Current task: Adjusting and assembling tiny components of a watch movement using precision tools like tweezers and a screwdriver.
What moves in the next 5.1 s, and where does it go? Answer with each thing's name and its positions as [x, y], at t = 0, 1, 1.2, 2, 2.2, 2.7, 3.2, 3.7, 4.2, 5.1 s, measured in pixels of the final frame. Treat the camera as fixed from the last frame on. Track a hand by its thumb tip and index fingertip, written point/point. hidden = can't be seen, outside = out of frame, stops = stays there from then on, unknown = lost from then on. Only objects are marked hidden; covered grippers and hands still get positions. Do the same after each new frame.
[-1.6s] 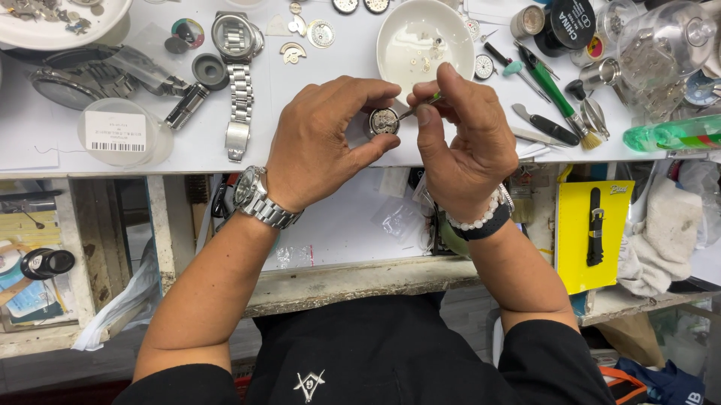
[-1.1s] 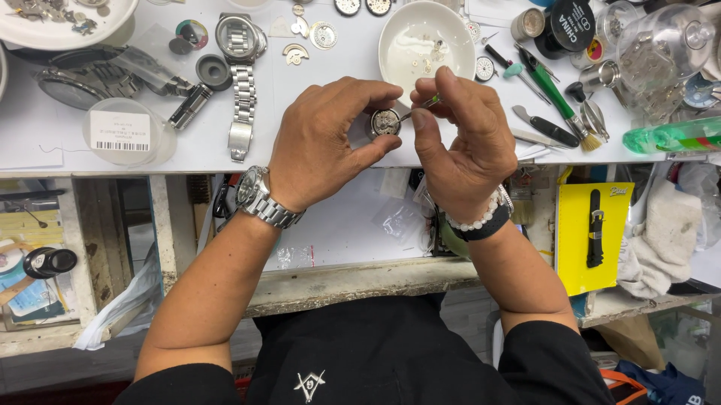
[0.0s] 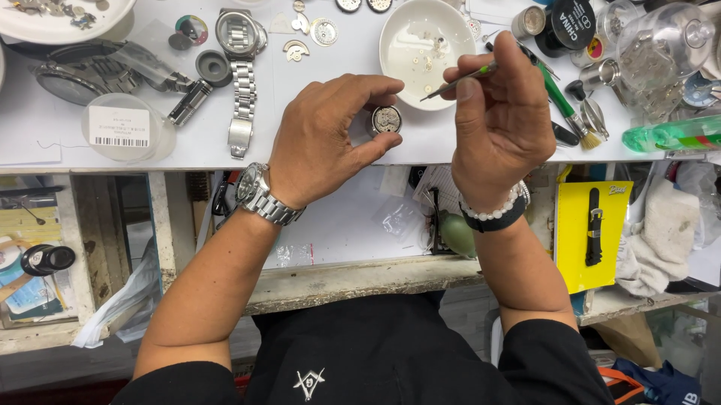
small screwdriver with green band: [460, 81] [497, 120] [511, 123] [466, 109] [465, 111] [466, 113] [466, 114] [467, 112] [467, 113] [474, 111]
right hand: [469, 80]/[509, 45] [512, 133]/[530, 129] [531, 127]/[562, 117] [466, 105]/[500, 84] [466, 110]/[496, 87] [467, 110]/[499, 92] [467, 109]/[501, 91] [466, 110]/[502, 92] [466, 109]/[501, 92] [472, 111]/[509, 92]

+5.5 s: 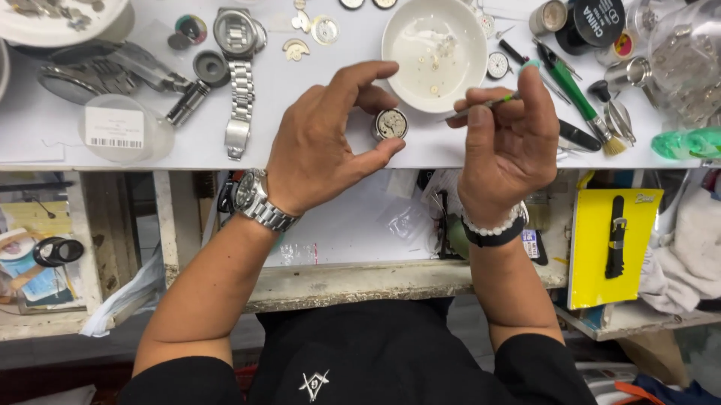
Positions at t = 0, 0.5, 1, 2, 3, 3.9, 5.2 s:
small screwdriver with green band: [482, 107] [444, 104] [432, 108] [420, 111] [414, 107] [415, 119] [412, 107]
right hand: [485, 106]/[537, 75] [444, 105]/[498, 79] [427, 113]/[468, 79] [417, 113]/[449, 90] [416, 106]/[441, 80] [419, 118]/[443, 112] [419, 106]/[443, 76]

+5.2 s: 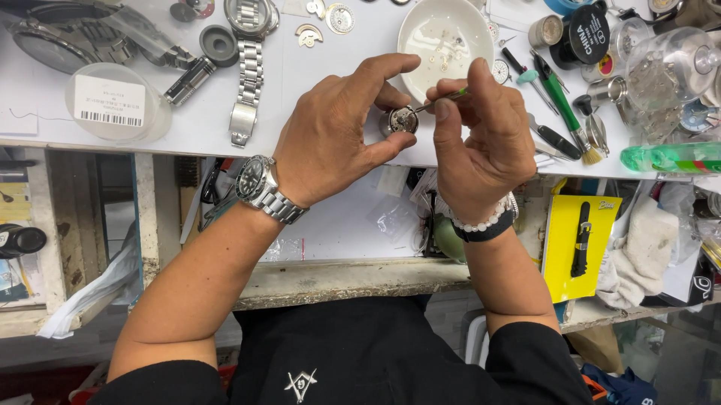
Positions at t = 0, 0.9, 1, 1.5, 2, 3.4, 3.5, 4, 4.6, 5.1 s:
small screwdriver with green band: [442, 99] [440, 98] [439, 101] [441, 98] [442, 97] [489, 132] [510, 134] [485, 117] [437, 108] [432, 111]
left hand: [410, 140]/[411, 66] [411, 138]/[410, 63] [410, 140]/[410, 63] [411, 139]/[411, 62] [410, 139]/[411, 65] [412, 140]/[410, 66] [413, 139]/[411, 64] [413, 142]/[405, 58] stops
right hand: [445, 99]/[482, 70] [449, 99]/[476, 66] [438, 99]/[471, 73] [449, 99]/[480, 65] [452, 98]/[482, 64] [499, 152]/[521, 153] [525, 151]/[542, 144] [483, 118]/[528, 93] [435, 116]/[473, 85] [431, 119]/[464, 92]

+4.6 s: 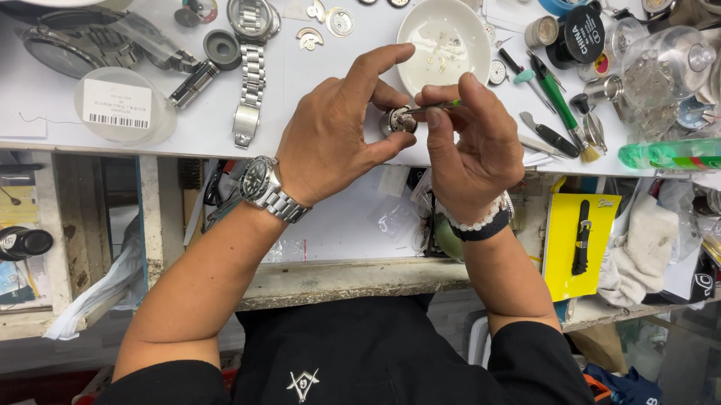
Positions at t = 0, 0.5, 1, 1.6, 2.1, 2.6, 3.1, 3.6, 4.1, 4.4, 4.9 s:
right hand: [435, 114]/[472, 83] [431, 117]/[463, 90] [429, 108]/[458, 89] [428, 101]/[462, 80] [428, 101]/[459, 74] [438, 97]/[460, 64] [430, 95]/[459, 70] stops

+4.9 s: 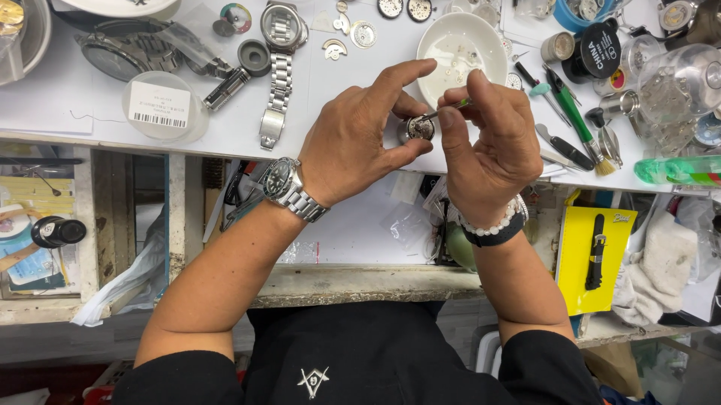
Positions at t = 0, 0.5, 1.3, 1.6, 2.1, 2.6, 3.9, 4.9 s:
small screwdriver with green band: [448, 108] [454, 108] [555, 111] [531, 128] stops
steel tweezers: [552, 156] [552, 156] [552, 156] [552, 156] [567, 144] [574, 186] [535, 154] [524, 167]
left hand: [426, 148]/[430, 68] [425, 148]/[429, 71] [429, 145]/[430, 65] [429, 144]/[432, 61] [431, 143]/[434, 60] [433, 145]/[435, 62] [431, 145]/[433, 64] [439, 137]/[438, 67]
right hand: [449, 107]/[479, 80] [459, 110]/[498, 76] [549, 109]/[568, 104] [525, 121]/[526, 112] [570, 154]/[570, 132] [544, 192]/[568, 187] [512, 168]/[518, 149] [462, 169]/[479, 174]

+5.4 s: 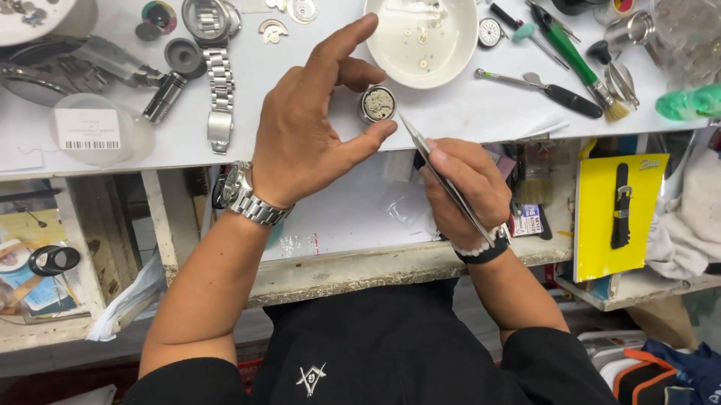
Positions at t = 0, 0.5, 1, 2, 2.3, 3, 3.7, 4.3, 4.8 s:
steel tweezers: [446, 182] [440, 179] [486, 169] [482, 167] [480, 168] [478, 171] [467, 174] [454, 191] [463, 197]
round watch movement in holder: [379, 104] [377, 104] [377, 105] [379, 85] stops
left hand: [389, 123]/[364, 28] [387, 122]/[364, 28] [389, 127]/[364, 26] [416, 162]/[416, 126] [414, 160]/[416, 124] [417, 160]/[417, 119] [422, 160]/[417, 117] [413, 165]/[404, 114] [435, 165]/[437, 93]
right hand: [428, 170]/[435, 157] [423, 166]/[423, 153] [461, 157]/[471, 141] [455, 153]/[452, 136] [453, 153]/[449, 136] [452, 157]/[447, 139] [444, 158]/[442, 141] [438, 176]/[437, 167] [448, 174]/[444, 170]

